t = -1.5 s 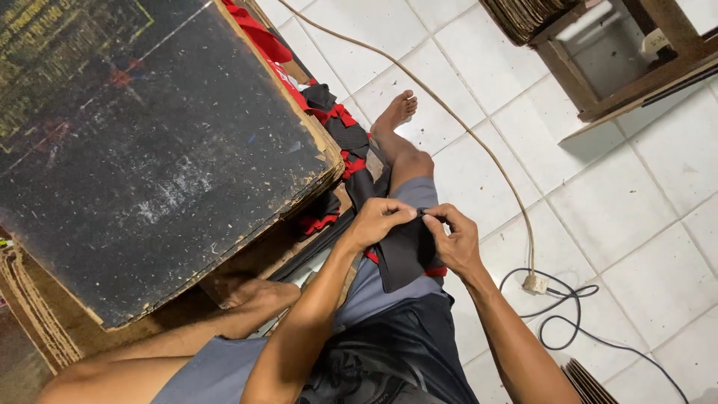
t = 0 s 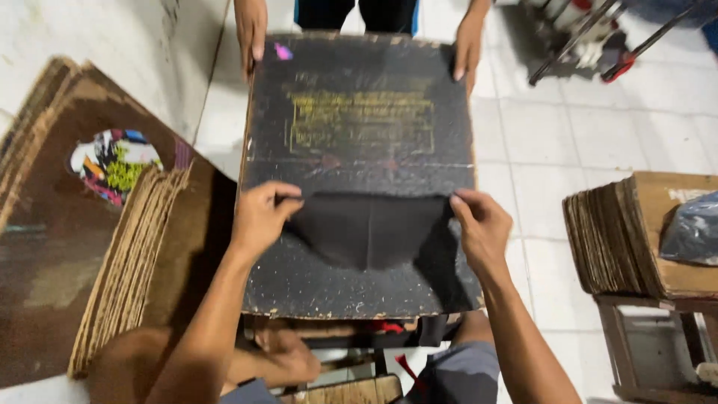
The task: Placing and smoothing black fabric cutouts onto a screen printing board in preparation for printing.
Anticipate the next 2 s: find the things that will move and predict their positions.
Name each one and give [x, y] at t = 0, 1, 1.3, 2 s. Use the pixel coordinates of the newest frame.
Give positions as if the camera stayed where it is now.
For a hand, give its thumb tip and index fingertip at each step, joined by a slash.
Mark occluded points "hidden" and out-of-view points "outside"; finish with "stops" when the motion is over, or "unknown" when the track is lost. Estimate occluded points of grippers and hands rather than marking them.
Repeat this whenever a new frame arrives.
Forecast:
black semicircular fabric cutout: [370, 229] [364, 92] [364, 90] [365, 80]
left hand: [297, 205]/[299, 195] [304, 53]/[297, 50] [302, 53]/[297, 50] [353, 66]/[314, 37]
right hand: [455, 201]/[460, 194] [427, 62]/[430, 60] [429, 58]/[431, 57] [401, 74]/[415, 48]

